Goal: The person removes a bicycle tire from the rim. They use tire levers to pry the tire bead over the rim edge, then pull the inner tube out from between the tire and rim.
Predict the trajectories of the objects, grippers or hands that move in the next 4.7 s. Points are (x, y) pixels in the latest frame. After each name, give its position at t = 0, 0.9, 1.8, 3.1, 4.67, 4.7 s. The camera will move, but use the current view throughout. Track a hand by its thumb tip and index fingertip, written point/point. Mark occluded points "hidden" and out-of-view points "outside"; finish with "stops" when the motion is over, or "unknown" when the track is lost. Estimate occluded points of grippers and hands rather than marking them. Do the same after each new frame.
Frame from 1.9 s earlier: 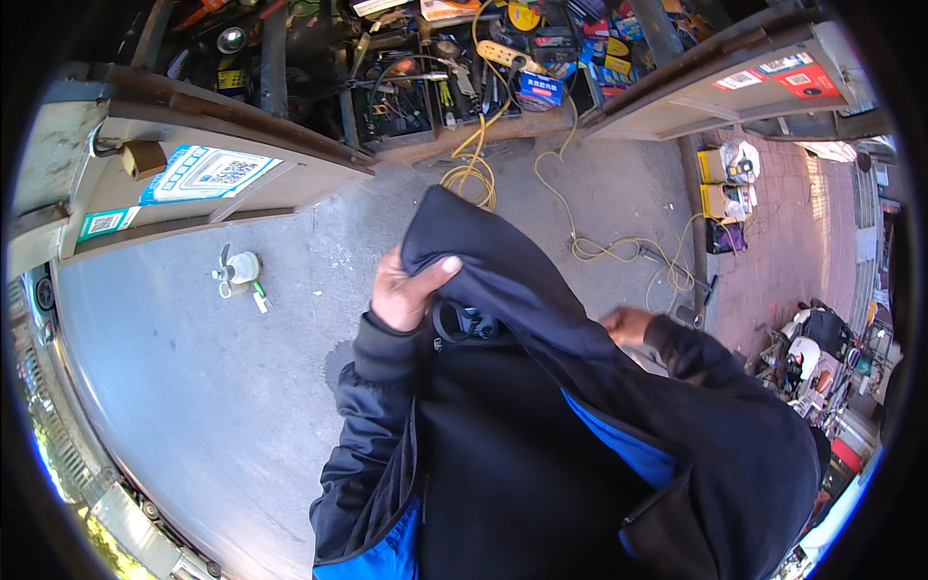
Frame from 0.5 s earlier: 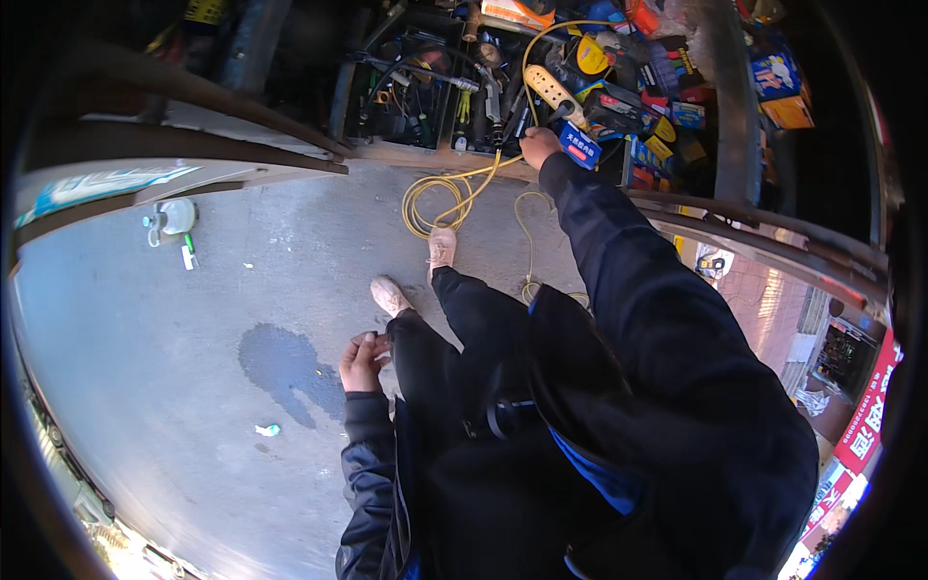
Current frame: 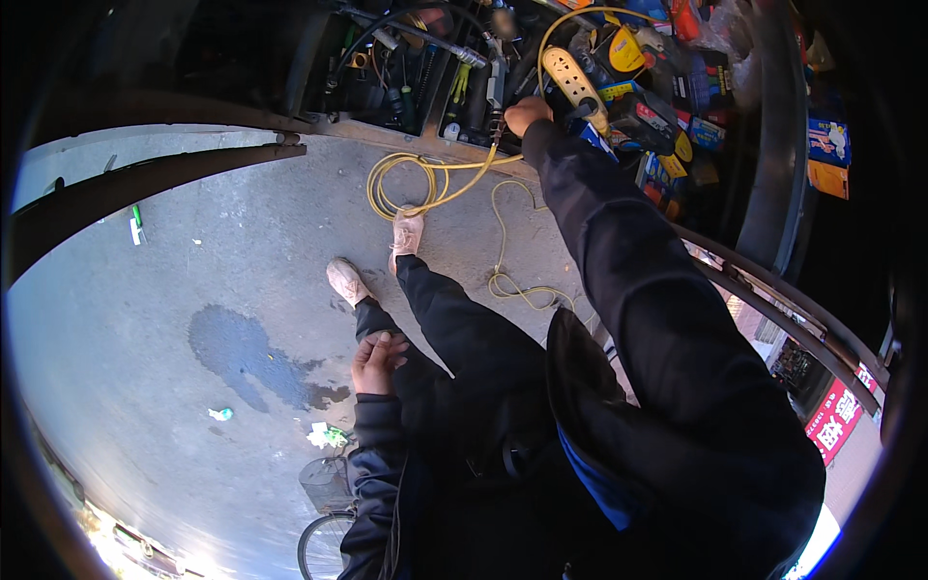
dark metal tire lever: hidden hidden (524, 127) (390, 507) (456, 565) (459, 564)
flat steel tire lever: hidden hidden (526, 132) (393, 504) (456, 564) (459, 563)
left hand: (380, 335)/(387, 334) (385, 324)/(392, 323) (386, 321)/(393, 317) (355, 505)/(375, 502) (453, 569)/(451, 564) (455, 567)/(454, 562)
right hand: (506, 114)/(513, 115) (503, 102)/(509, 111) (519, 93)/(516, 99) (409, 418)/(401, 406) (447, 562)/(442, 549) (445, 561)/(439, 549)

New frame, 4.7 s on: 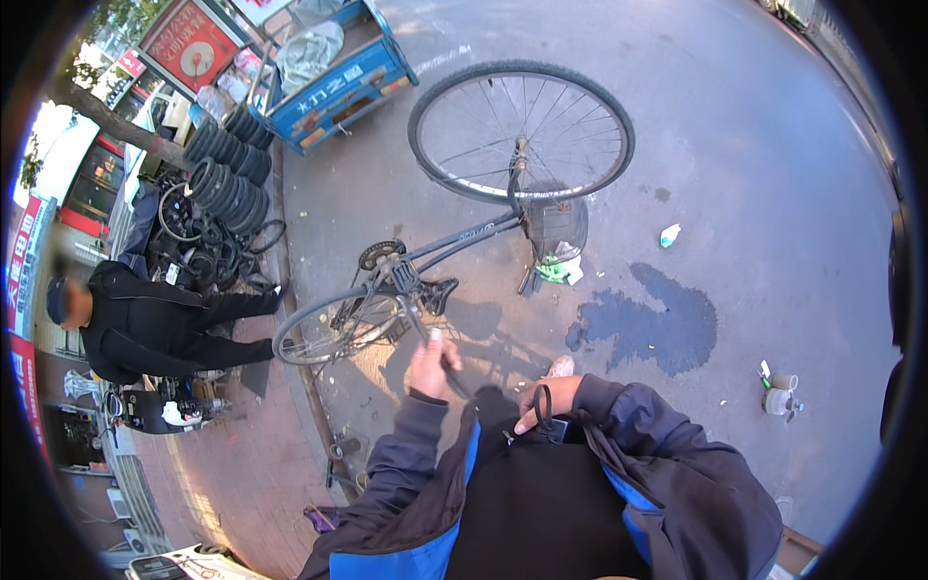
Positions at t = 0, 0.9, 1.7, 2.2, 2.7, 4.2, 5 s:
dark metal tire lever: (436, 352) (410, 202) (452, 114) (602, 109) (560, 101) (519, 69) (520, 61)
flat steel tire lever: (441, 358) (411, 208) (455, 120) (605, 120) (581, 111) (588, 126) (594, 116)
bicycle front wheel with tire: (521, 135) (521, 135) (521, 135) (529, 147) stops
left hand: (434, 334)/(449, 354) (415, 190)/(416, 209) (458, 101)/(470, 117) (482, 85)/(479, 78) (511, 79)/(510, 79) (527, 80)/(523, 76) (530, 78)/(527, 79)
right hand: (523, 426)/(529, 421) (528, 290)/(551, 280) (459, 146)/(463, 150) (583, 127)/(583, 141) (572, 120)/(574, 125) (578, 131)/(584, 131) (583, 127)/(590, 110)

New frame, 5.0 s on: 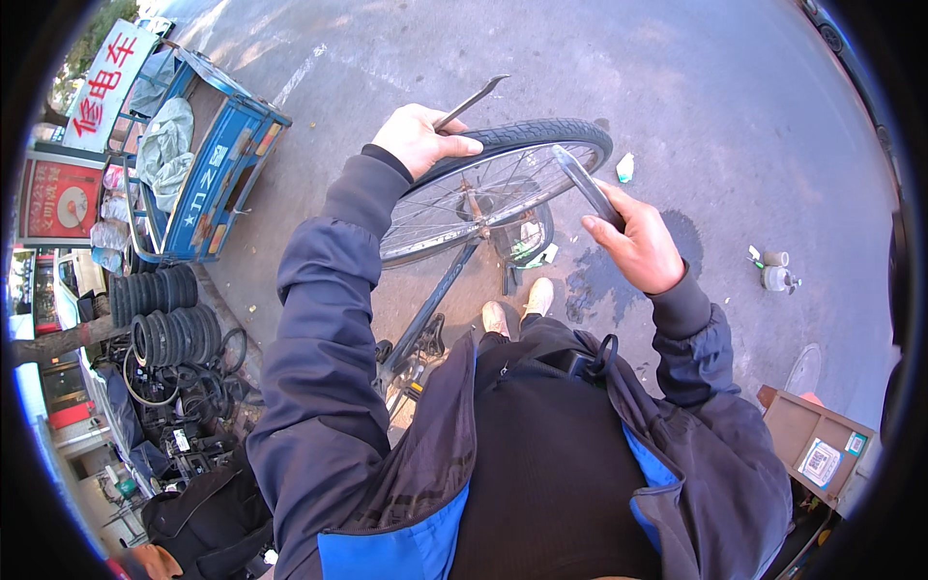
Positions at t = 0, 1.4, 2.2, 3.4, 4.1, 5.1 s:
dark metal tire lever: (447, 119) (445, 123) (457, 136) (372, 178) (346, 205) (331, 252)
flat steel tire lever: (599, 200) (570, 178) (501, 165) (539, 187) (558, 182) (560, 197)
bicycle front wheel with tire: (481, 190) (451, 197) (458, 196) (466, 198) (453, 196) (466, 200)
left hand: (477, 150)/(466, 142) (467, 158)/(462, 145) (468, 153)/(472, 132) (395, 205)/(380, 184) (374, 218)/(358, 210) (347, 262)/(340, 246)
right hand: (591, 227)/(587, 185) (526, 172)/(523, 164) (537, 192)/(513, 163) (537, 199)/(544, 186) (554, 195)/(550, 190) (548, 197)/(543, 195)

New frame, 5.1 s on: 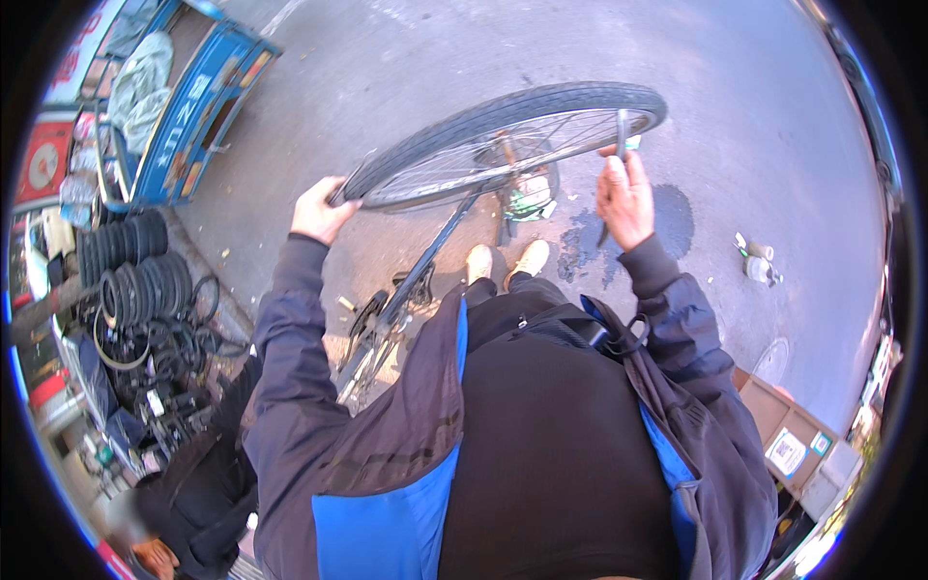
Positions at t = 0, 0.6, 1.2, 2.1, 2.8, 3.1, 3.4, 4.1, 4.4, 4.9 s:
dark metal tire lever: (338, 191) (391, 150) (484, 91) (475, 91) (479, 159) (488, 153) (495, 135) (626, 174) (578, 126) (731, 135)
flat steel tire lever: (619, 162) (571, 149) (522, 152) (513, 153) (518, 169) (520, 159) (538, 241) (542, 215) (548, 217) (551, 210)
bicycle front wheel with tire: (500, 146) (503, 145) (527, 141) (534, 143) (520, 144) (519, 143) (523, 141) (518, 145) (525, 147) (521, 157)
left hand: (357, 204)/(349, 185) (361, 209)/(350, 191) (503, 135)/(477, 93) (489, 137)/(461, 104) (517, 170)/(517, 164) (528, 164)/(523, 172) (513, 161)/(522, 161) (525, 155)/(536, 157) (532, 150)/(541, 151) (546, 145)/(549, 151)
right hand: (608, 160)/(601, 157) (561, 159)/(559, 151) (511, 163)/(507, 152) (501, 160)/(509, 162) (518, 193)/(521, 174) (538, 193)/(553, 155) (487, 166)/(505, 144) (624, 172)/(617, 149) (598, 140)/(591, 120) (586, 109)/(590, 105)

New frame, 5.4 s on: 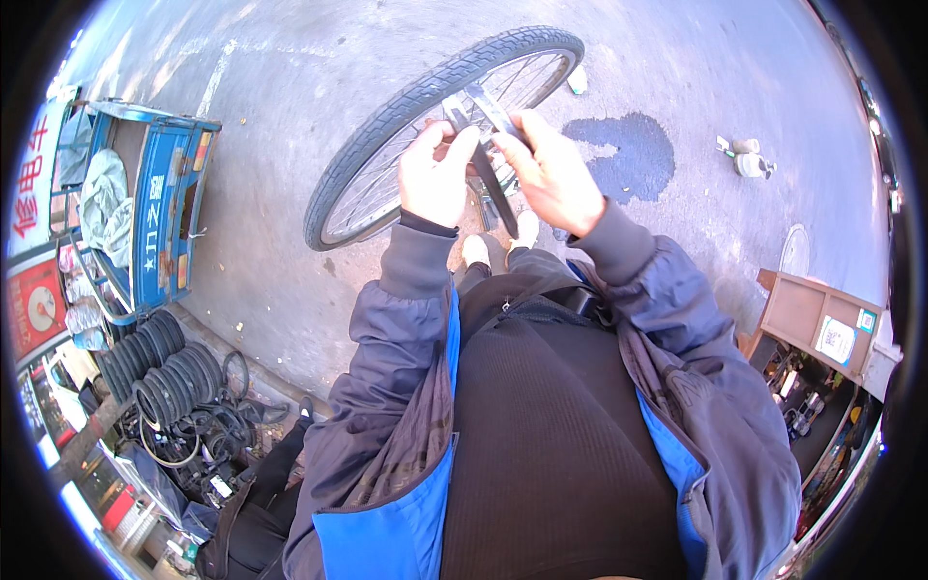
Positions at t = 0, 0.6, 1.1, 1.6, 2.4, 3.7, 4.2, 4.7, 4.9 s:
dark metal tire lever: (503, 126) (450, 129) (442, 143) (447, 132) (448, 161) (449, 154) (445, 143) stops
flat steel tire lever: (483, 167) (442, 191) (463, 183) (449, 147) (564, 101) (528, 91) (490, 124) (545, 116) (569, 81)
left hand: (470, 132)/(473, 134) (429, 163)/(432, 162) (448, 183)/(441, 171) (445, 157)/(436, 149) (419, 149)/(379, 128) (432, 138)/(388, 116) (428, 135)/(396, 100) (416, 145)/(385, 115) (414, 149)/(382, 120)
right hand: (501, 139)/(505, 126) (439, 137)/(443, 139) (446, 154)/(447, 143) (456, 168)/(453, 162) (570, 130)/(557, 91) (527, 99)/(517, 73) (474, 130)/(478, 140) (544, 132)/(542, 141) (572, 93)/(569, 83)

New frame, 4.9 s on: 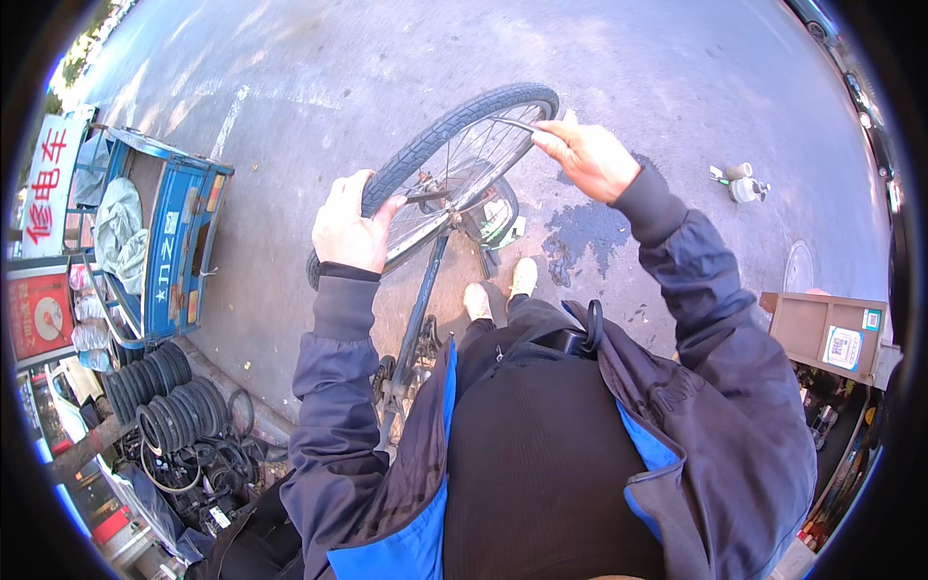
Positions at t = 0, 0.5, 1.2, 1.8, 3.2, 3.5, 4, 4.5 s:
dark metal tire lever: (426, 197) (422, 198) (421, 195) (425, 193) (406, 211) (408, 211) (404, 215) (401, 216)
flat steel tire lever: (536, 130) (516, 104) (518, 132) (481, 164) (515, 147) (499, 162) (551, 115) (540, 100)
left hand: (400, 201)/(372, 176) (399, 204)/(371, 179) (396, 201)/(373, 176) (388, 207)/(363, 182) (374, 229)/(349, 208) (368, 235)/(344, 213) (360, 243)/(339, 227) (358, 243)/(337, 223)
right hand: (538, 142)/(539, 132) (518, 111)/(529, 107) (507, 136)/(514, 128) (476, 163)/(477, 197) (508, 148)/(511, 158) (502, 151)/(503, 192) (552, 118)/(559, 128) (535, 101)/(549, 117)

